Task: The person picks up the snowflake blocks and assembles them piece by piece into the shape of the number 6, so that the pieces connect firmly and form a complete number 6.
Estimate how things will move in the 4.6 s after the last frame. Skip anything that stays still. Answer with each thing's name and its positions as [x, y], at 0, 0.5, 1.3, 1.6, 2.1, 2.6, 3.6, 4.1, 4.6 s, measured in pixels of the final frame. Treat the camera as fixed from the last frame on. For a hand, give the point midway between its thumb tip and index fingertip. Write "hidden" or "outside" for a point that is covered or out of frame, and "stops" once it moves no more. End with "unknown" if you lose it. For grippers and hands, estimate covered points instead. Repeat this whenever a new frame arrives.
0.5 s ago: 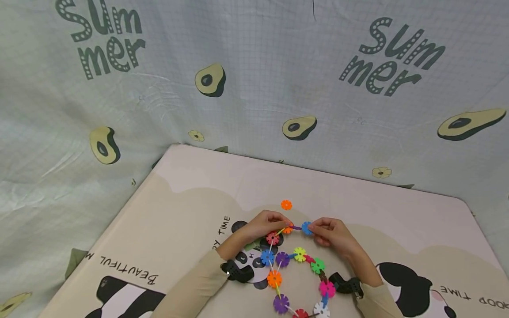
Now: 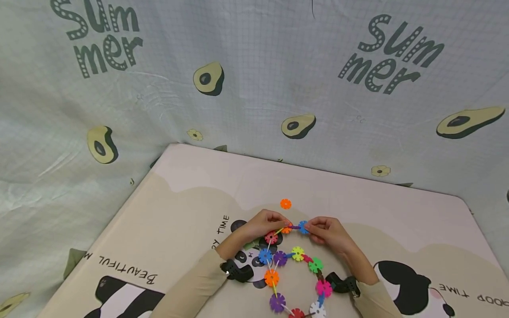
multicolored snowflake block assembly: [295, 266] [293, 266] [293, 265] [293, 264] [292, 262] [293, 261] [291, 263] [292, 261] [304, 239]
orange snowflake block: [285, 204] [285, 204] [285, 204] [285, 204] [294, 209] [302, 215] [302, 225] [305, 224] [330, 212]
right hand: [302, 228] [299, 226] [294, 214] [284, 203] [287, 208] [301, 216] [300, 227] [304, 225] [327, 214]

